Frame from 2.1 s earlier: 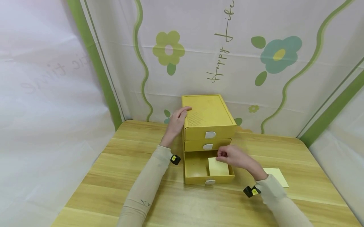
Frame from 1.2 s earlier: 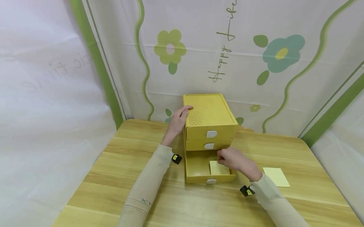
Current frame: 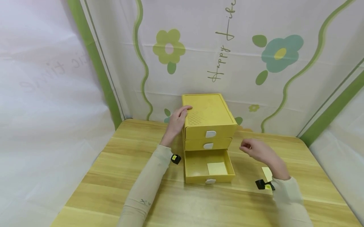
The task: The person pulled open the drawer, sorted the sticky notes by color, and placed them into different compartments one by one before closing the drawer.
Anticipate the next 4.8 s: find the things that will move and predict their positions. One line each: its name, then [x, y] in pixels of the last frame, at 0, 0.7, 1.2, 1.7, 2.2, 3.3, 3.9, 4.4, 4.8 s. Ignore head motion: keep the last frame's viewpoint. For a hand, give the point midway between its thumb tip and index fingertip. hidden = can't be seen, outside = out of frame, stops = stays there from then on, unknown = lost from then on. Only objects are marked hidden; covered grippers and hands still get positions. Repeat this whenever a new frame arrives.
pale yellow sticky note pad: [268, 174] [268, 174] [268, 174] [268, 174] [268, 174] [275, 177] [273, 173] [271, 170] [268, 167]
right hand: [241, 150] [267, 152] [280, 156] [284, 161] [281, 169] [280, 170] [281, 168] [277, 165] [274, 161]

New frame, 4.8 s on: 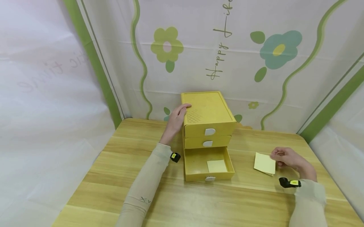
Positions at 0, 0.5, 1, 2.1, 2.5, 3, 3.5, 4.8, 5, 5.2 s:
pale yellow sticky note pad: [265, 163] [261, 161] [255, 157] [223, 157] [211, 161] [204, 164] [202, 166] [199, 166] stops
right hand: [273, 159] [271, 156] [265, 151] [230, 149] [217, 153] [209, 157] [207, 159] [209, 159] stops

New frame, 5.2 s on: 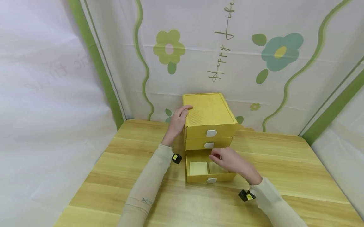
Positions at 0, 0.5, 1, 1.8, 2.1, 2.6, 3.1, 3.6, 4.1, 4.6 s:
yellow drawer with white handle: [210, 169] [210, 169] [210, 169] [210, 169] [210, 169] [210, 168] [210, 164] [209, 161] [207, 158] [207, 155]
right hand: [212, 161] [216, 172] [217, 181] [215, 184] [216, 184] [216, 180] [215, 176] [213, 169] [211, 161] [209, 158]

